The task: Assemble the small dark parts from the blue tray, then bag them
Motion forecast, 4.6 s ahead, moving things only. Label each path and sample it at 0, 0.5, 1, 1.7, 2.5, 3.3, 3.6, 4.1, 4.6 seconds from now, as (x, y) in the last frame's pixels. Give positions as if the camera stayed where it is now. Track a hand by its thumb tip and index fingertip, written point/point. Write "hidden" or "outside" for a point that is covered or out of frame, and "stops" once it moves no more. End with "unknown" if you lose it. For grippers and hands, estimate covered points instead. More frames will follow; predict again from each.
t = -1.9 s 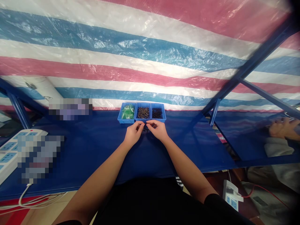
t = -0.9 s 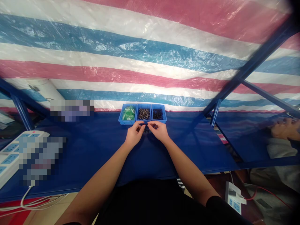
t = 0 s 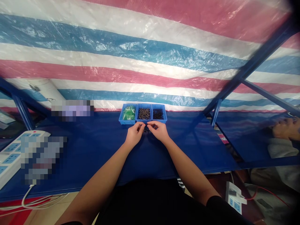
small dark part: (146, 124) (146, 124) (147, 125) (147, 125) (147, 124) (158, 117) hidden hidden hidden
right hand: (149, 126)/(147, 124) (149, 126)/(147, 124) (149, 126)/(147, 126) (149, 126)/(148, 121) (149, 125)/(148, 124) (159, 117)/(158, 116) (162, 117)/(161, 114) (148, 131)/(148, 130) (150, 131)/(150, 131)

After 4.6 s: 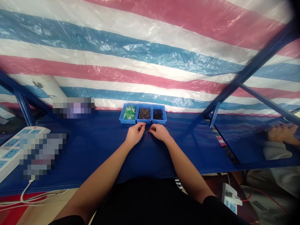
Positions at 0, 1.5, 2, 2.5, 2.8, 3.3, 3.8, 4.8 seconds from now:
small dark part: (149, 131) (148, 126) stops
right hand: (149, 131)/(150, 131) (149, 126)/(149, 125) stops

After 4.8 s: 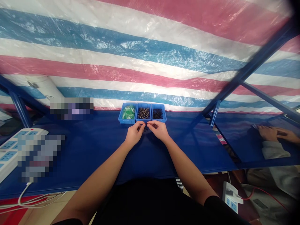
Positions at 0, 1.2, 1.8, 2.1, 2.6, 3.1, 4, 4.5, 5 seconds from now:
right hand: (148, 125)/(147, 123) (148, 125)/(147, 123) (148, 126)/(147, 124) (148, 126)/(147, 123) (149, 125)/(147, 123) (148, 125)/(147, 123) (152, 121)/(152, 120) (148, 129)/(146, 127) (148, 127)/(146, 126)

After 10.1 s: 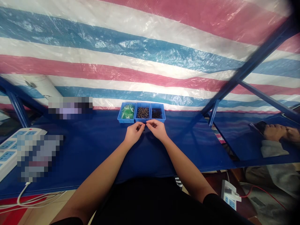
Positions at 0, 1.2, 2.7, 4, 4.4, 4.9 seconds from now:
right hand: (148, 124)/(146, 123) (148, 124)/(146, 123) (150, 123)/(149, 122) (147, 129)/(145, 130) (146, 126)/(145, 126) (147, 126)/(145, 124)

